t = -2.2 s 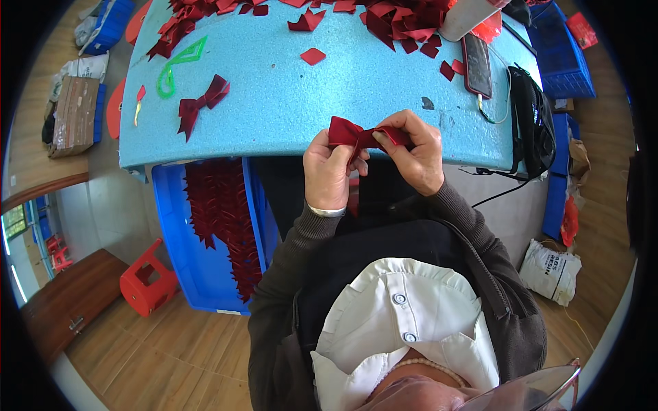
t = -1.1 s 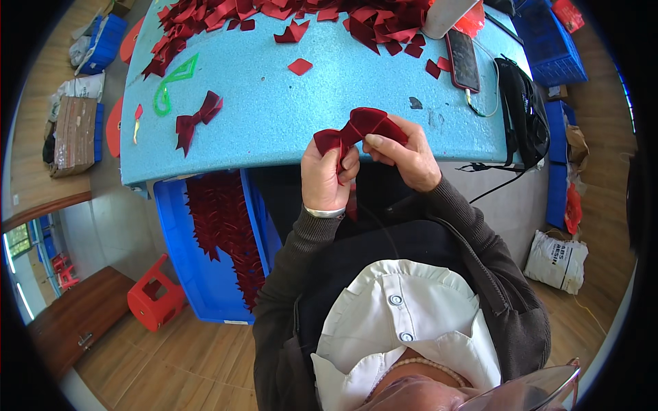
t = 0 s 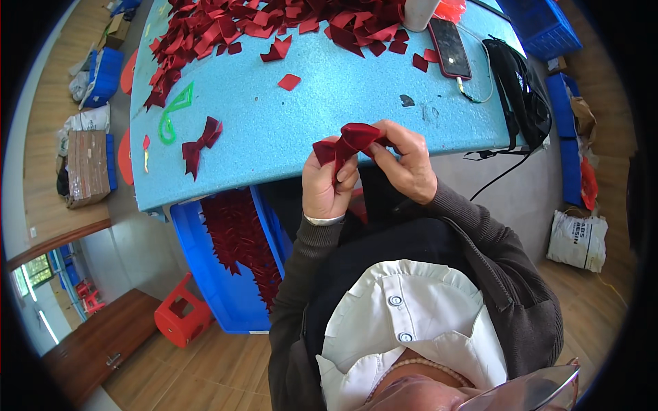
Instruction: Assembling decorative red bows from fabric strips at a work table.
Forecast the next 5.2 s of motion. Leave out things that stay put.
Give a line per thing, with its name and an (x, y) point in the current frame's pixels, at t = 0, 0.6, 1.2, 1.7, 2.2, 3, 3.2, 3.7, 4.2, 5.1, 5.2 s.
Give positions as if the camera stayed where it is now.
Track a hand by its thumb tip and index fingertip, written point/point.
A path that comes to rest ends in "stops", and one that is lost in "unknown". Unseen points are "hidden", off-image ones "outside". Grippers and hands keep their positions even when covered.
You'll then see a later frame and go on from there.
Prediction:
dark red velvet ribbon bow: (343, 148) (359, 149) (361, 124) (376, 139) (457, 146) (422, 136) (409, 140) (382, 149) (358, 156) (345, 145) (339, 151)
left hand: (335, 153)/(339, 135) (351, 148)/(333, 131) (351, 127)/(343, 116) (371, 134)/(359, 121) (444, 138)/(427, 123) (404, 129)/(412, 114) (401, 148)/(404, 116) (374, 169)/(371, 131) (350, 174)/(346, 138) (343, 166)/(332, 126) (346, 166)/(333, 133)
right hand: (373, 147)/(367, 137) (384, 142)/(375, 124) (390, 113)/(380, 109) (407, 132)/(410, 118) (484, 145)/(496, 130) (439, 120)/(444, 124) (426, 122)/(435, 125) (403, 130)/(409, 132) (376, 140)/(375, 131) (365, 134)/(367, 135) (362, 139)/(364, 138)

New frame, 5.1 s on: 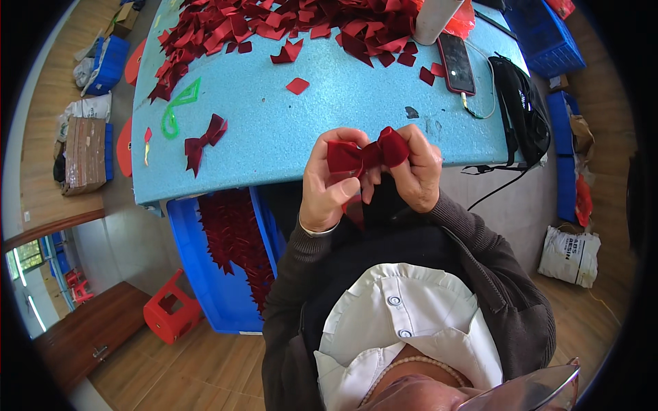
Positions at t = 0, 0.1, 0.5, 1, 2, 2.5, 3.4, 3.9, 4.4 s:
dark red velvet ribbon bow: (369, 155) (363, 160) (356, 160) (363, 157) (348, 165) (349, 167) (360, 167) (349, 172) (354, 176)
left hand: (366, 174)/(359, 137) (368, 174)/(359, 143) (370, 168)/(354, 148) (377, 161)/(359, 150) (358, 170)/(341, 160) (356, 171)/(340, 161) (367, 171)/(350, 163) (356, 177)/(339, 159) (342, 193)/(334, 183)
right hand: (387, 146)/(389, 147) (384, 150)/(385, 150) (377, 151)/(374, 151) (385, 150)/(381, 157) (365, 161)/(356, 167) (366, 161)/(360, 166) (378, 165)/(374, 167) (365, 168)/(361, 155) (358, 180)/(357, 168)

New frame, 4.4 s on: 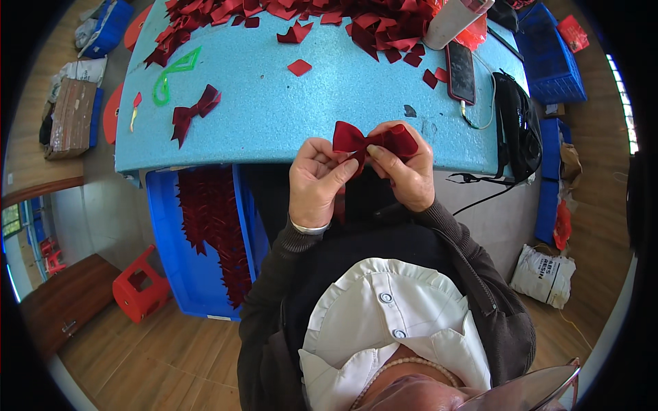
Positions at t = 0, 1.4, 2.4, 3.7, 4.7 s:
dark red velvet ribbon bow: (368, 145) (335, 167) (359, 151) (341, 138) (344, 138)
left hand: (353, 162)/(344, 150) (324, 166)/(322, 165) (347, 150)/(349, 152) (324, 133)/(328, 129) (352, 144)/(347, 141)
right hand: (372, 150)/(372, 137) (332, 170)/(336, 158) (350, 157)/(359, 146) (363, 122)/(358, 129) (333, 117)/(339, 111)

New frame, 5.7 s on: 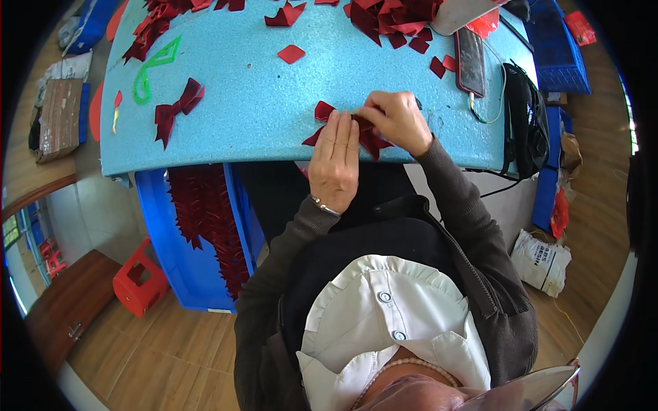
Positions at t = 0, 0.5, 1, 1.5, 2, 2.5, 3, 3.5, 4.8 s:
dark red velvet ribbon bow: (353, 128) (363, 123) (413, 129) (441, 124) (436, 125) (427, 136) (387, 131) (357, 141) (366, 142)
left hand: (351, 146)/(354, 122) (360, 142)/(361, 118) (411, 124)/(406, 110) (438, 112)/(432, 104) (431, 112)/(424, 106) (420, 117)/(417, 103) (394, 155)/(398, 136) (356, 164)/(355, 149) (352, 146)/(335, 121)
right hand: (362, 113)/(369, 113) (392, 111)/(398, 110) (437, 120)/(432, 109) (457, 123)/(454, 110) (450, 124)/(445, 113) (432, 117)/(431, 118) (403, 114)/(412, 116) (374, 164)/(372, 121) (378, 174)/(371, 143)

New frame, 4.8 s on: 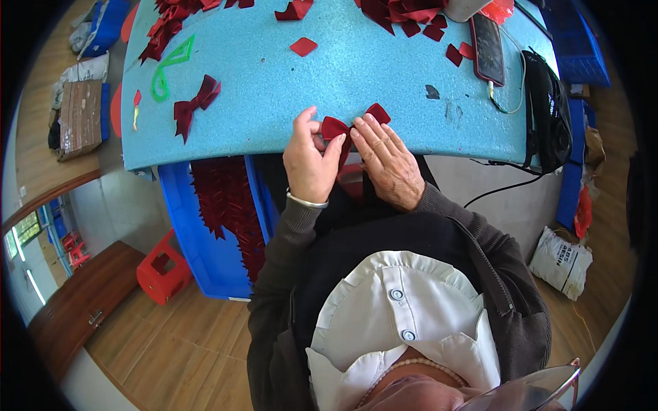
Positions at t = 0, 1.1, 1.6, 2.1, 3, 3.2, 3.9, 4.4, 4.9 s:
dark red velvet ribbon bow: (351, 130) (358, 141) (362, 134) (358, 134) (398, 131) (400, 128) (390, 129) (381, 129) (375, 117)
left hand: (338, 136)/(317, 113) (364, 139)/(359, 132) (360, 138)/(353, 134) (352, 127)/(347, 127) (376, 118)/(378, 118) (379, 114)/(380, 114) (375, 120)/(376, 119) (369, 122)/(366, 117) (374, 126)/(373, 114)
right hand: (368, 162)/(355, 131) (351, 118)/(357, 114) (345, 97)/(357, 109) (346, 107)/(352, 115) (405, 113)/(398, 108) (407, 113)/(402, 107) (396, 109)/(390, 103) (392, 103)/(380, 93) (377, 89)/(369, 78)

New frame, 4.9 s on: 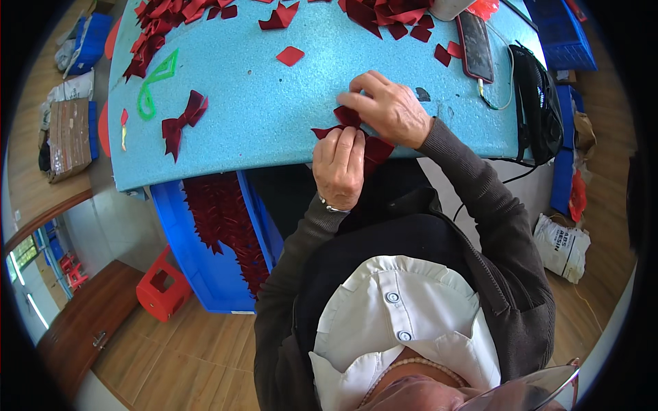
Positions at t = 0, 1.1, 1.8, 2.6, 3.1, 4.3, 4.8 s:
dark red velvet ribbon bow: (361, 135) (366, 144) (327, 133) (364, 121) (367, 154) (599, 281) (467, 375)
left hand: (360, 143)/(359, 132) (366, 155)/(363, 146) (325, 140)/(323, 130) (373, 148)/(373, 125) (340, 176)/(332, 161) (594, 290)/(596, 277) (466, 387)/(464, 372)
right hand: (362, 107)/(354, 96) (380, 126)/(364, 114) (339, 121)/(312, 107) (390, 106)/(392, 101) (407, 141)/(407, 127) (602, 278)/(601, 270) (511, 355)/(512, 337)

